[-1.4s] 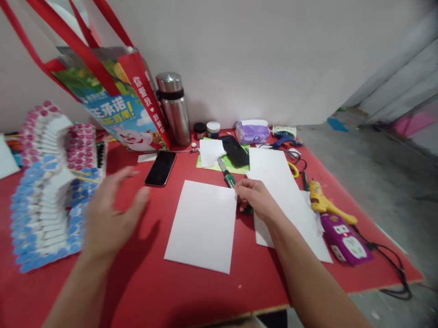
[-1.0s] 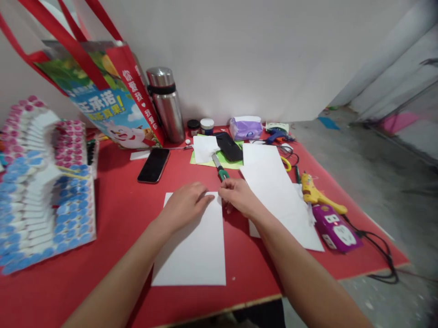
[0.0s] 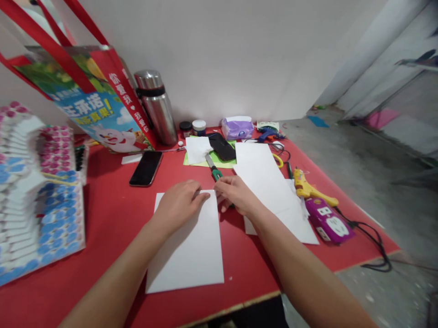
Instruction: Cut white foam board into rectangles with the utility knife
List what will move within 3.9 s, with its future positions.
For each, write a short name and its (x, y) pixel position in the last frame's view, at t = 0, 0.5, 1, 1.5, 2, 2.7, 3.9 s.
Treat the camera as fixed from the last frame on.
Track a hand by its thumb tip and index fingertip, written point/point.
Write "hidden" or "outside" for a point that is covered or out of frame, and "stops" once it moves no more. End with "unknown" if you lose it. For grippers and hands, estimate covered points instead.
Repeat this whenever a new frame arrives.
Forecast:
white foam board sheet: (186, 240) (186, 243) (188, 237) (193, 229) (191, 226) (192, 229) (185, 181)
left hand: (207, 192)/(198, 200) (209, 194)/(199, 201) (200, 189)/(197, 195) (198, 185)/(198, 184) (214, 232)/(202, 196) (195, 213)/(182, 192) (159, 209)/(174, 190)
right hand: (213, 189)/(216, 191) (213, 191)/(217, 190) (219, 181)/(221, 183) (229, 177)/(230, 178) (221, 181)/(227, 175) (219, 184)/(226, 179) (217, 173)/(218, 165)

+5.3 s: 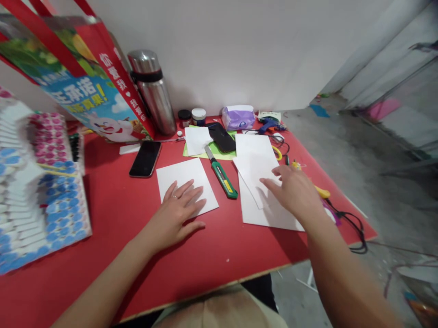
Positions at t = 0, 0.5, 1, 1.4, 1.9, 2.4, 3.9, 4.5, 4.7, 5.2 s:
white foam board sheet: (186, 189) (185, 189) (181, 193) (181, 193) (181, 193) (181, 193) (195, 198) (195, 196) stops
small glossy white rectangular board: (256, 180) (255, 181) (204, 183) (197, 190) (197, 191) (194, 191) (196, 191) stops
left hand: (201, 222)/(205, 204) (190, 204)/(198, 190) (181, 179)/(179, 158) (199, 193)/(197, 175) (185, 173)/(183, 161) (168, 174)/(172, 159) (190, 178)/(190, 166) stops
right hand: (263, 178)/(272, 174) (259, 184)/(273, 169) (220, 183)/(219, 169) (217, 201)/(218, 197) (210, 218)/(216, 195) (209, 216)/(215, 195) (208, 216)/(214, 196) (208, 215)/(214, 195) (208, 216)/(214, 196) (212, 214)/(221, 192)

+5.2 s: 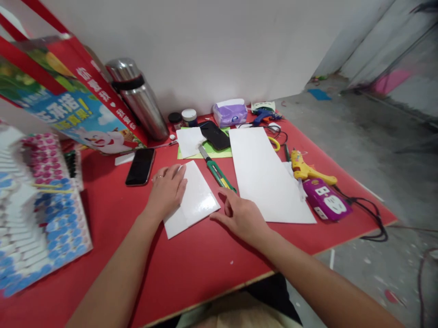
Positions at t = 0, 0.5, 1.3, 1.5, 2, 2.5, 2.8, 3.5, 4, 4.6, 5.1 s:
white foam board sheet: (188, 198) (187, 197) (181, 196) (180, 196) (180, 196) (179, 196) (178, 196) (176, 198) (175, 198) stops
left hand: (185, 180)/(185, 167) (185, 180)/(186, 167) (185, 180)/(186, 167) (185, 180)/(188, 167) (189, 180)/(190, 168) (191, 180)/(190, 167) (198, 183)/(191, 165) stops
right hand: (211, 215)/(219, 192) (212, 214)/(217, 194) (213, 211)/(212, 196) (213, 211)/(212, 196) (213, 211)/(212, 196) (213, 211)/(212, 196) (213, 210)/(212, 196) (219, 203)/(216, 193) (212, 213)/(211, 196) stops

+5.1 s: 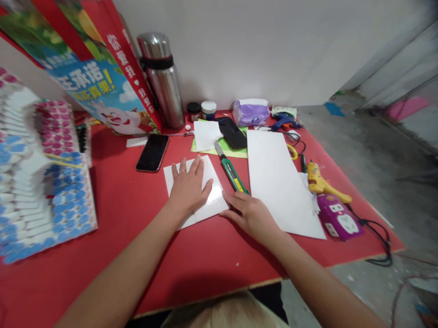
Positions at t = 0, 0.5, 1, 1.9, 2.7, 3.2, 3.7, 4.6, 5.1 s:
white foam board sheet: (195, 191) (195, 192) (196, 189) (196, 191) (205, 189) (199, 189) (194, 192) (192, 195) (192, 195)
green utility knife: (231, 172) (231, 172) (231, 172) (236, 166) (240, 150) (233, 170) (221, 172) (227, 180) (230, 188)
right hand: (222, 210)/(220, 193) (222, 211)/(220, 194) (241, 183)/(239, 174) (239, 183)/(239, 174) (236, 164)/(234, 161) (235, 176)/(229, 168) (221, 178)/(215, 158) (215, 177)/(211, 175) (221, 186)/(215, 185)

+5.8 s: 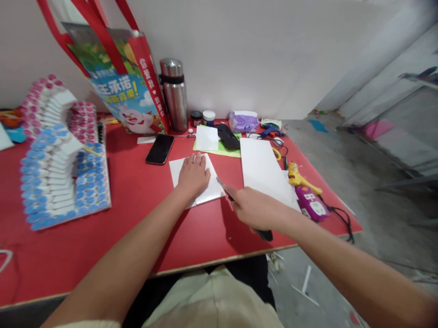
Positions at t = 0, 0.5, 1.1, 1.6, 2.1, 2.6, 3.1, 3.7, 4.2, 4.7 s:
white foam board sheet: (196, 180) (196, 180) (196, 180) (196, 180) (196, 180) (196, 180) (196, 180) (202, 164) (206, 162) (254, 147)
small glossy white rectangular board: (203, 179) (203, 179) (203, 179) (203, 179) (203, 179) (206, 177) (255, 174) hidden hidden hidden
green utility knife: (236, 202) (248, 229) (230, 182) (286, 208) (287, 191) (225, 163) (283, 153) (237, 166) (235, 152) (243, 184)
thin white foam strip: hidden (216, 174) (217, 175) (253, 210) (305, 269) hidden hidden hidden hidden hidden
left hand: (207, 169)/(203, 155) (207, 168)/(203, 155) (207, 169)/(203, 155) (207, 169)/(203, 155) (206, 166)/(202, 150) (180, 164)/(187, 162) (162, 155)/(161, 155) (189, 162)/(186, 162) (199, 162)/(193, 159) (178, 150)/(184, 148)
right hand: (238, 206)/(225, 193) (253, 234)/(236, 208) (231, 195)/(233, 192) (286, 229)/(287, 230) (277, 199)/(294, 204) (216, 175)/(223, 175) (268, 164)/(274, 166) (224, 167)/(225, 172) (222, 158)/(234, 164) (234, 159)/(230, 160)

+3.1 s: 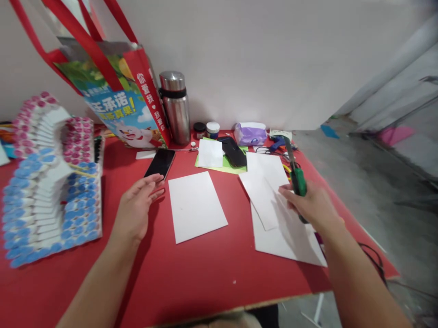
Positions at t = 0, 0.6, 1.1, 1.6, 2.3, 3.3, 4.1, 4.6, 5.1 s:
white foam board sheet: (196, 206) (203, 191) (208, 187) (263, 173) (217, 197) (202, 203) (221, 183) (233, 170) (193, 216)
small glossy white rectangular board: (264, 199) hidden hidden hidden hidden hidden hidden hidden (270, 206)
green utility knife: (298, 179) (243, 195) (241, 176) (250, 216) hidden (253, 188) (256, 187) (258, 187) (235, 197)
left hand: (158, 182)/(158, 179) (188, 188)/(185, 185) (200, 188)/(193, 181) (176, 176)/(184, 169) (186, 187)/(186, 194) (186, 184)/(180, 171) (170, 202)/(175, 186) outside (158, 224)/(169, 220)
right hand: (279, 189)/(287, 191) (228, 198)/(229, 199) (226, 184)/(239, 190) (240, 184)/(235, 185) (231, 191)/(227, 193) (248, 175)/(240, 188) unknown

